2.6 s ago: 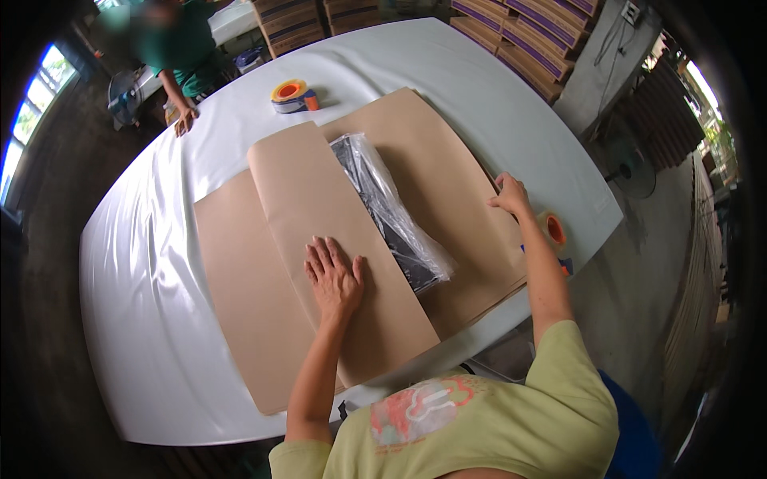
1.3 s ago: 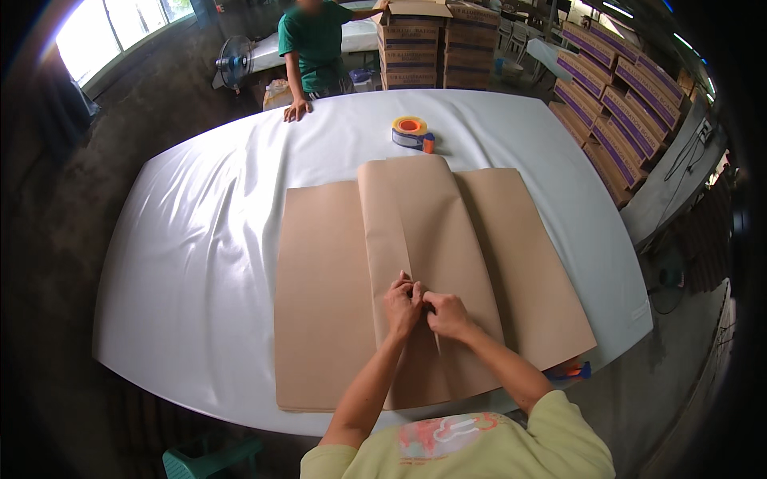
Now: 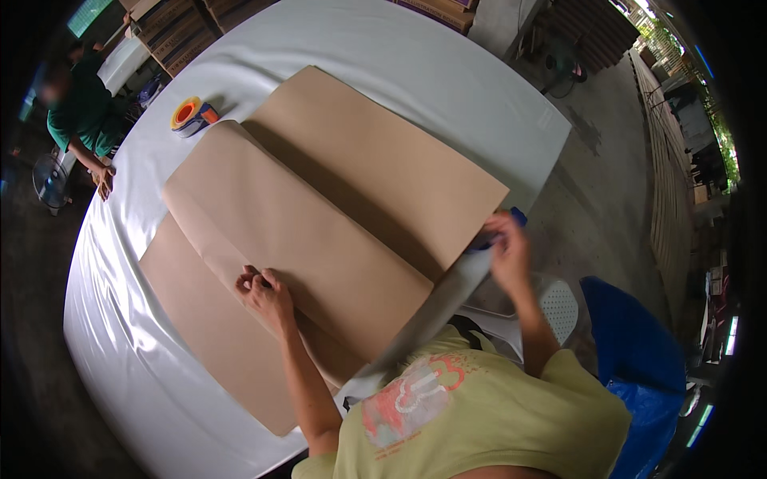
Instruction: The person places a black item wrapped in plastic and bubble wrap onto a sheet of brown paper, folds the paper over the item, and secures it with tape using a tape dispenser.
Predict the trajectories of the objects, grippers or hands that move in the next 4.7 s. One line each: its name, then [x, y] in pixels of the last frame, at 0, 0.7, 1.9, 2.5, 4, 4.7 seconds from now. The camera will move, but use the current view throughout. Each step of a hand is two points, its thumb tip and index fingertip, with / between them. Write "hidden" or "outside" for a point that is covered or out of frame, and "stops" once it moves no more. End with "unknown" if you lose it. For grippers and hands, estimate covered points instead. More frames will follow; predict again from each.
brown wrapping paper sheet: [294, 245] [287, 249] [277, 229] stops
blue and orange tape dispenser with tan tape: [501, 228] [501, 202] [216, 170] [178, 166] [284, 290] [386, 305]
left hand: [262, 271]/[267, 276] [268, 262]/[259, 244] [243, 260]/[221, 234] [123, 120]/[130, 116] [250, 215]/[252, 192] [278, 236]/[252, 208]
right hand: [493, 246]/[484, 226] [486, 206]/[494, 213] [214, 194]/[221, 173] [187, 204]/[172, 170] [269, 298]/[268, 268] [364, 289]/[372, 300]

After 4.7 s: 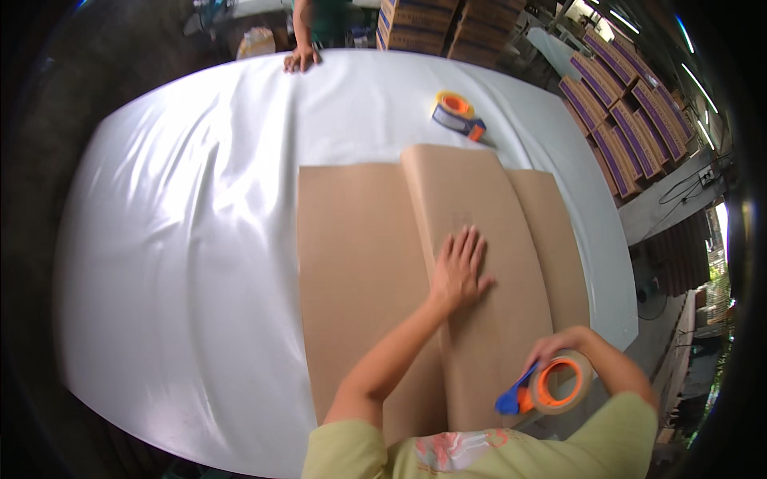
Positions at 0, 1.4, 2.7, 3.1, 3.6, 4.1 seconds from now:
brown wrapping paper sheet: [482, 275] [473, 287] [463, 270] [464, 282] [462, 282] [473, 282]
blue and orange tape dispenser with tan tape: [548, 386] [590, 324] stops
left hand: [494, 285]/[486, 245] [433, 398]/[483, 345] [429, 370]/[418, 341] [424, 365]/[411, 337] [421, 365]/[412, 340] [483, 415]/[477, 398]
right hand: [545, 368]/[531, 377] [436, 399]/[446, 387] [503, 346]/[532, 319] [527, 341]/[537, 312] [511, 339]/[542, 306] [487, 405]/[495, 380]

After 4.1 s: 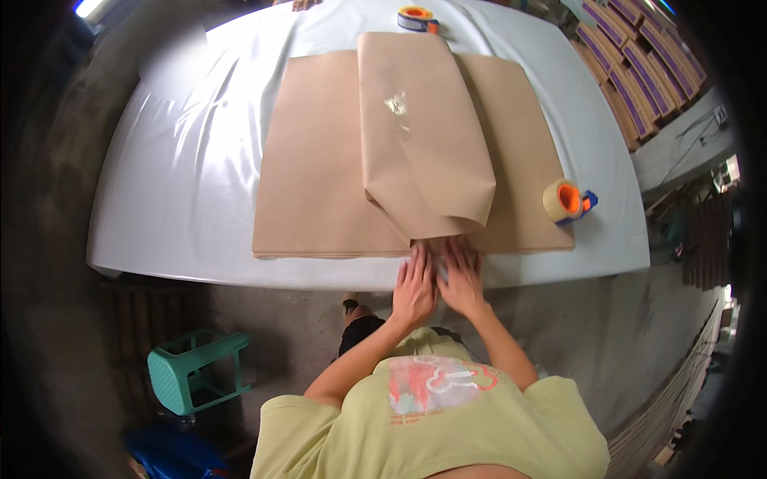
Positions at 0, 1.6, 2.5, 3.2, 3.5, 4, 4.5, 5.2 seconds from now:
left hand: [431, 281]/[423, 254] [430, 198]/[429, 199] [395, 210]/[407, 162] [414, 212]/[429, 159] [426, 207]/[429, 162] [412, 210]/[427, 165] [421, 211]/[430, 164] [421, 202]/[438, 163]
right hand: [440, 273]/[449, 243] [454, 269]/[481, 233] [448, 211]/[435, 158] [445, 204]/[425, 179] [449, 207]/[435, 180] [476, 202]/[465, 170] [474, 198]/[458, 166] [453, 234]/[440, 219]

